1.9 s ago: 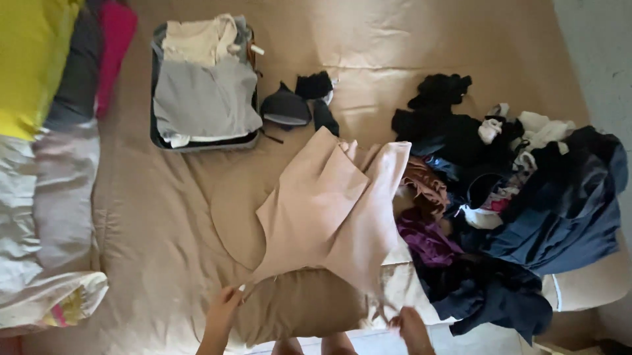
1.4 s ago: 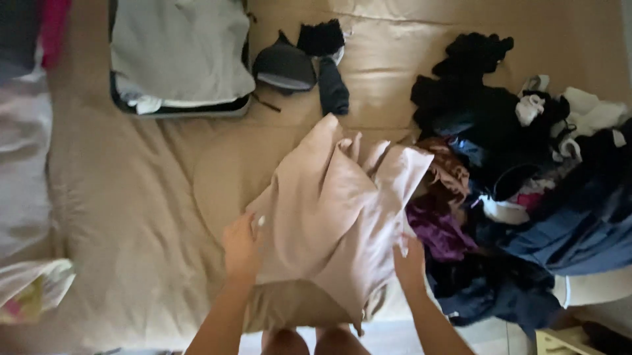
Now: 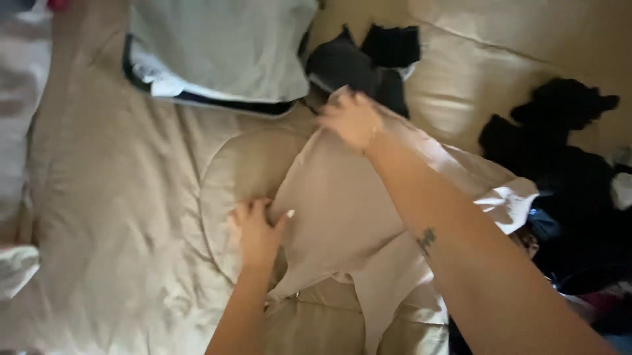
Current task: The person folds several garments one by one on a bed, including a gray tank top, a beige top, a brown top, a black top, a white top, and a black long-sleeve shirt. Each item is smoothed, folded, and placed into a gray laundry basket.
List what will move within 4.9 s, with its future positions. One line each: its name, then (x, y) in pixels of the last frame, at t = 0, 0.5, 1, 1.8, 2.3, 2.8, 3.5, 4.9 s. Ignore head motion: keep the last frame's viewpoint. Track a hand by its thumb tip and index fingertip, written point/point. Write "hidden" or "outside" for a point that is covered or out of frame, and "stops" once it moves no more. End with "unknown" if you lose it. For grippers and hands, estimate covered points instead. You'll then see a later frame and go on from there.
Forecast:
beige tank top: (355, 202) (392, 215) (393, 215) (378, 215) (385, 205) (385, 203) (380, 221) (228, 22)
left hand: (287, 216)/(268, 204) (329, 265)/(326, 263) (428, 324)/(424, 289) (349, 267)/(339, 267) (390, 154)/(365, 135) (370, 160)/(370, 120) (364, 193)/(352, 178) outside
right hand: (332, 125)/(322, 123) (408, 137)/(400, 136) (494, 211)/(534, 197) (434, 163)/(448, 149) (432, 159)/(436, 154) (438, 200)/(446, 183) (409, 224)/(412, 209) (285, 25)/(310, 22)

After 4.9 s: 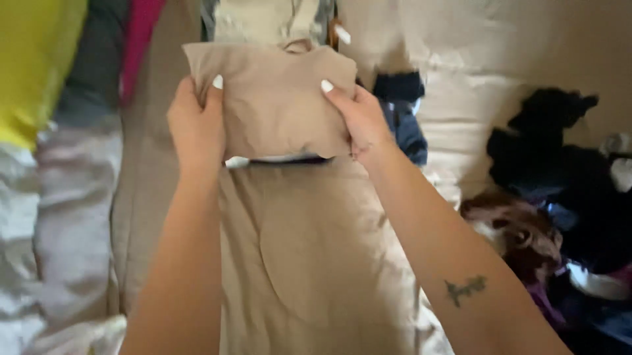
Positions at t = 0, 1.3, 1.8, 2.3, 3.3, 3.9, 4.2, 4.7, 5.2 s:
brown tank top: (513, 232) (513, 232) (521, 217) (573, 257) outside outside outside outside outside
left hand: (214, 95)/(199, 87) (289, 199)/(264, 164) (409, 304)/(398, 273) (531, 239)/(516, 230) (510, 265)/(486, 223) outside outside outside outside/(625, 341)
right hand: (321, 97)/(334, 88) (443, 344)/(465, 315) (523, 262)/(517, 248) (578, 294)/(576, 292) outside outside outside outside outside

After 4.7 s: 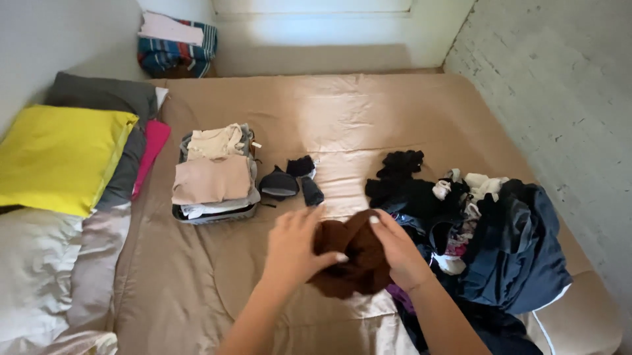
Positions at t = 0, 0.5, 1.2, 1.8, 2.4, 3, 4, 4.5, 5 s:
brown tank top: (351, 256) (350, 249) (328, 246) (344, 230) (355, 196) (357, 197) (325, 210) (314, 279) (306, 301)
left hand: (338, 255)/(324, 212) (330, 252)/(323, 235) (269, 212)/(284, 178) (296, 250)/(291, 242) (264, 193)/(269, 189) (252, 186)/(260, 183) (239, 236)/(236, 236) (235, 329)/(239, 331) (246, 341)/(230, 343)
right hand: (366, 219)/(358, 208) (386, 224)/(379, 221) (367, 280)/(380, 258) (419, 206)/(409, 198) (436, 165)/(423, 158) (448, 144)/(442, 140) (416, 245)/(409, 221) (386, 329)/(383, 329) (326, 269)/(321, 266)

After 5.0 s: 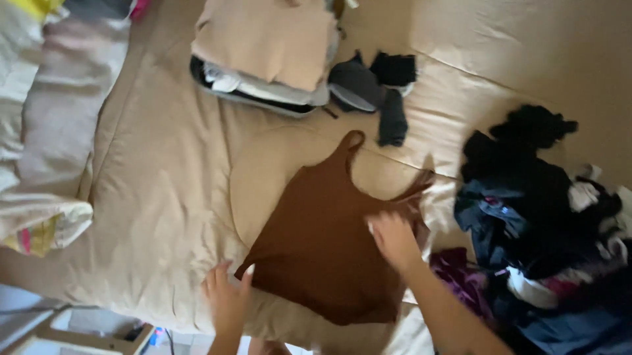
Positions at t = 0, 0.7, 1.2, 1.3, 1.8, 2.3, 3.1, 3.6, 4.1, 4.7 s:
brown tank top: (326, 242) (352, 249) (357, 249) (359, 248) (342, 247) (338, 235) (348, 221) (370, 170) (334, 107) (271, 38)
left hand: (251, 271)/(231, 264) (292, 306)/(294, 290) (381, 335)/(383, 305) (383, 331)/(387, 303) (351, 328)/(344, 317) (288, 302)/(306, 282) (300, 255)/(319, 234) (350, 144)/(338, 140) (302, 117)/(302, 86) (283, 39)/(275, 15)
right hand: (372, 228)/(365, 219) (347, 179)/(343, 184) (409, 191)/(436, 190) (408, 195)/(424, 195) (386, 182)/(394, 176) (350, 286)/(337, 284) (366, 270)/(357, 254) (392, 171)/(403, 176) (341, 118)/(374, 115) (282, 63)/(283, 39)

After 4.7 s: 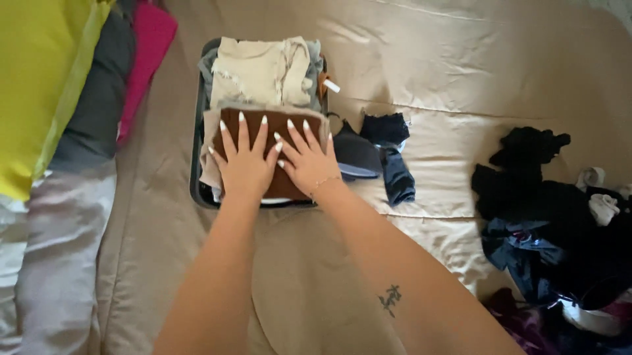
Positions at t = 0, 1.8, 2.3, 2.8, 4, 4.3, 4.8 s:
brown tank top: (269, 148) (271, 160) stops
black long-sleeve shirt: (558, 205) (532, 210) (562, 293) outside outside outside outside
right hand: (280, 162)/(276, 138) (510, 225)/(533, 220) (549, 312)/(554, 308) outside outside/(530, 322) outside outside

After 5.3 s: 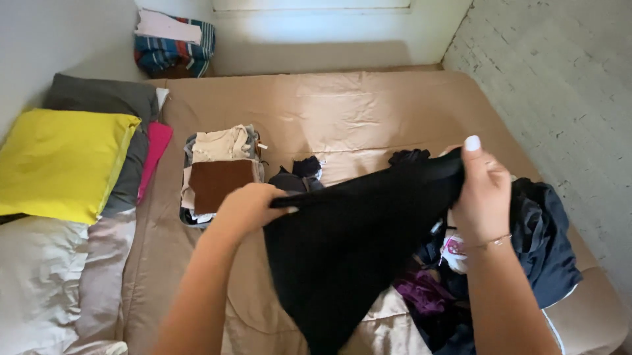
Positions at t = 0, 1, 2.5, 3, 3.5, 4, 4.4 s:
black long-sleeve shirt: (346, 247) (320, 237) (290, 273) (296, 284) (291, 262) stops
left hand: (286, 210)/(287, 205) (243, 249)/(255, 229) (281, 332)/(275, 343) (261, 350)/outside (261, 295)/(237, 296) (316, 313)/(309, 313) (268, 300)/(261, 300)
right hand: (471, 139)/(448, 154) (338, 348)/(334, 338) (312, 283)/(337, 279) (356, 311)/(361, 309) (327, 278)/(331, 273) (327, 321)/(332, 319) (326, 275)/(326, 273)

